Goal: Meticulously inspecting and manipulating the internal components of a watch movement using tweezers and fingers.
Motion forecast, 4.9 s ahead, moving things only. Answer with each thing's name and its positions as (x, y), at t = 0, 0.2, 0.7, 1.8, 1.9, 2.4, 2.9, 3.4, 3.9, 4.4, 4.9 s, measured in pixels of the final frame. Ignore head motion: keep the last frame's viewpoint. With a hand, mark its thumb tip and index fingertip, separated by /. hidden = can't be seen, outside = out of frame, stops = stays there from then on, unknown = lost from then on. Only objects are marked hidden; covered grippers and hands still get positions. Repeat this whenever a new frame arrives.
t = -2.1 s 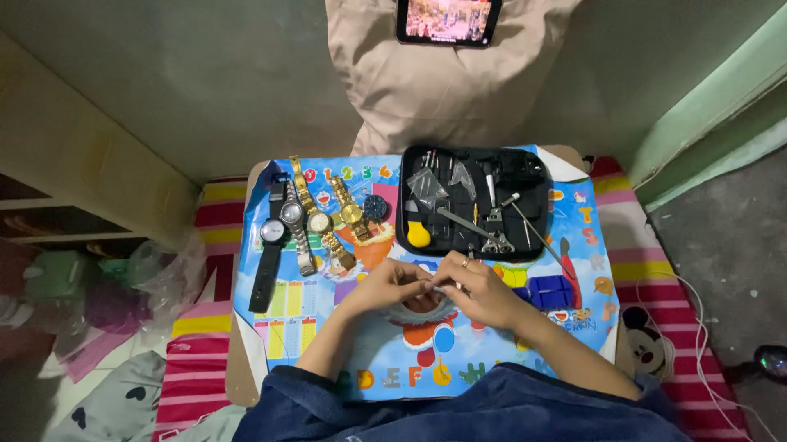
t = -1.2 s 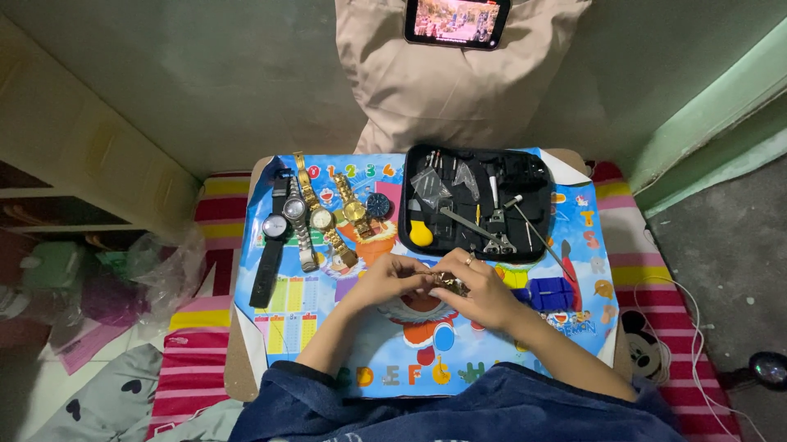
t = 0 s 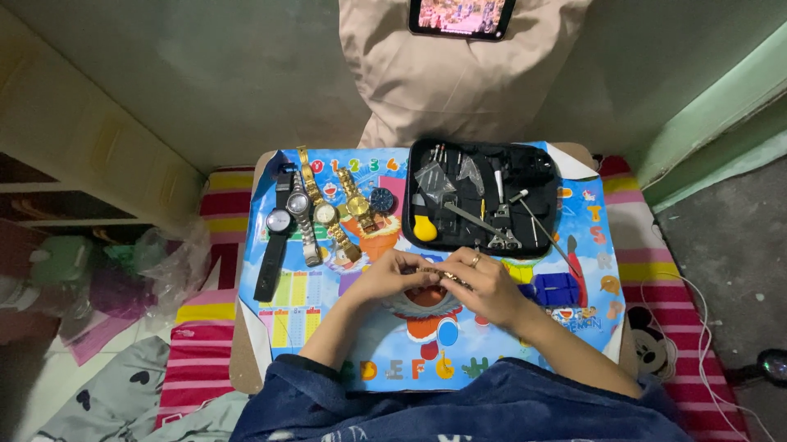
left hand: (440, 280)/(445, 276) (439, 277)/(444, 272) (441, 281)/(445, 272) (432, 262)/(431, 254) stops
right hand: (439, 278)/(434, 270) (440, 275)/(435, 264) (439, 277)/(433, 270) (464, 265)/(458, 267) (467, 270)/(459, 276) (476, 263)/(470, 271) (469, 272)/(464, 276) (465, 285)/(473, 287) (469, 281)/(464, 284) (454, 282)/(460, 286) (469, 274)/(464, 278)

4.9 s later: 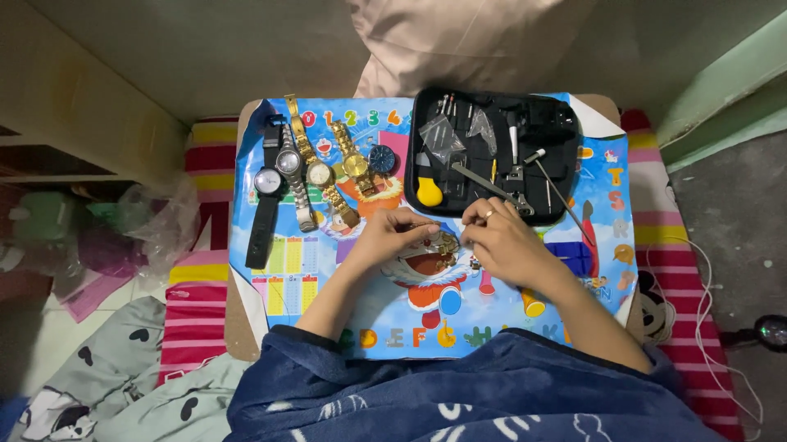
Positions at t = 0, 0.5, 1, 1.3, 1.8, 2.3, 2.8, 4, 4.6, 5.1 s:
two-tone metal link wristwatch: (448, 246) (445, 244) (445, 244) (437, 243) (431, 238) (434, 239) (447, 242) stops
right hand: (475, 241)/(469, 245) (467, 246)/(462, 243) (454, 250)/(454, 244) (441, 258)/(445, 252) (441, 254)/(441, 250) (445, 234)/(441, 236) (461, 221)/(451, 222) (445, 234)/(446, 226) (449, 229)/(440, 232) (455, 231)/(439, 226)

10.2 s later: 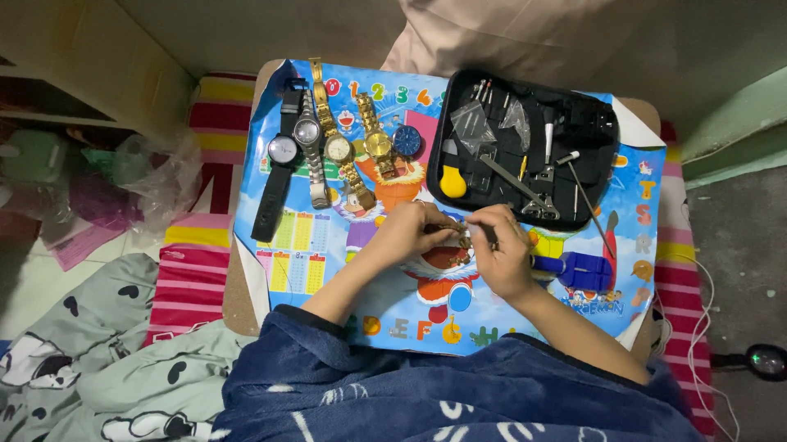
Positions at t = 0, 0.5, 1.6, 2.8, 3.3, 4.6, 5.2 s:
right hand: (476, 221)/(467, 219) (470, 222)/(462, 219) (463, 227)/(453, 224) (462, 228)/(454, 228) (463, 231)/(460, 228) stops

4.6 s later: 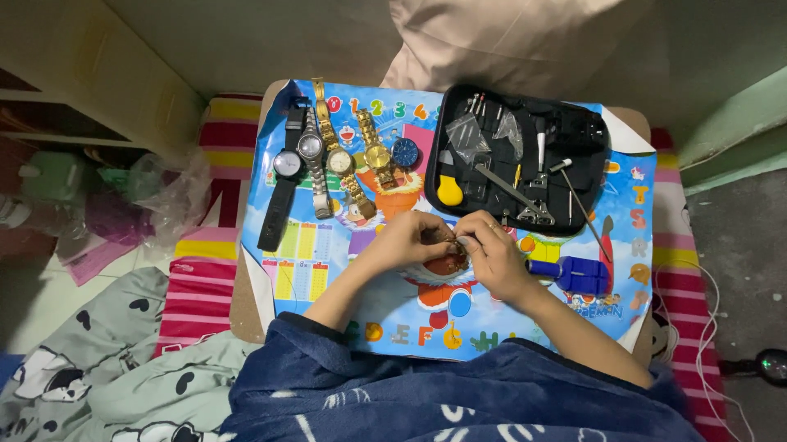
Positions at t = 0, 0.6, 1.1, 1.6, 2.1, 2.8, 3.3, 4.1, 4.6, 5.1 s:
two-tone metal link wristwatch: (457, 248) (456, 248) (464, 246) (459, 247) (469, 243) (470, 241) (460, 239) (463, 240) (473, 244) (473, 244)
small thin-handled watchmaker's hammer: (573, 194) (573, 194) (573, 194) (573, 194) (567, 178) (514, 191) (482, 230) (479, 233) (551, 178) (570, 195)
left hand: (451, 250)/(453, 244) (451, 247)/(455, 241) (453, 238)/(454, 236) (461, 247)/(462, 241) (442, 232)/(443, 224) (437, 238)/(436, 228) (437, 238)/(438, 228) (437, 237)/(437, 227) (443, 228)/(440, 224) (433, 194)/(433, 193)
right hand: (463, 234)/(458, 241) (462, 234)/(455, 241) (461, 240)/(452, 229) (453, 241)/(454, 235) (536, 192)/(539, 184) (531, 206)/(527, 198) (485, 228)/(475, 223) (483, 229)/(474, 231) (564, 188)/(554, 179) (504, 215)/(502, 215)

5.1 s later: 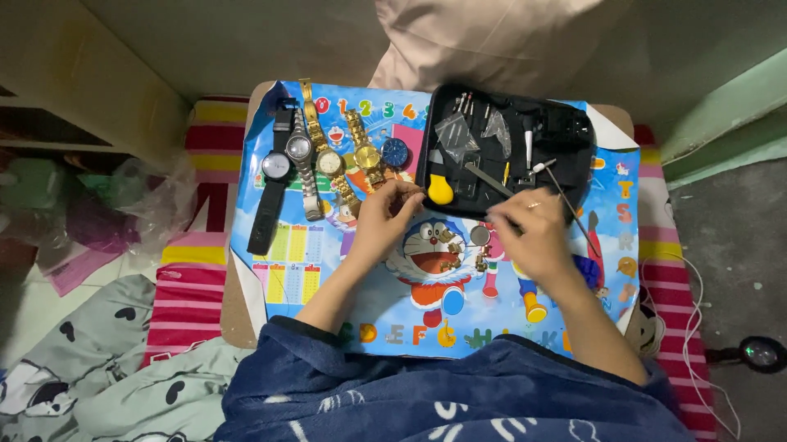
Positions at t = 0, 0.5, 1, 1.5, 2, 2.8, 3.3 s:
two-tone metal link wristwatch: (465, 244) (463, 250) (461, 247) (451, 256) (436, 248) stops
left hand: (423, 196)/(422, 194) (424, 201)/(422, 197) (427, 205)/(423, 203) (427, 206)/(425, 205) (437, 228)/(438, 224) (442, 243)/(445, 240) (447, 245)/(440, 243)
right hand: (493, 214)/(492, 215) (457, 251)/(457, 245) (466, 237)/(466, 237) (444, 270)/(445, 266) (436, 267)/(432, 263) (450, 252)/(444, 250) (449, 248)/(445, 249)

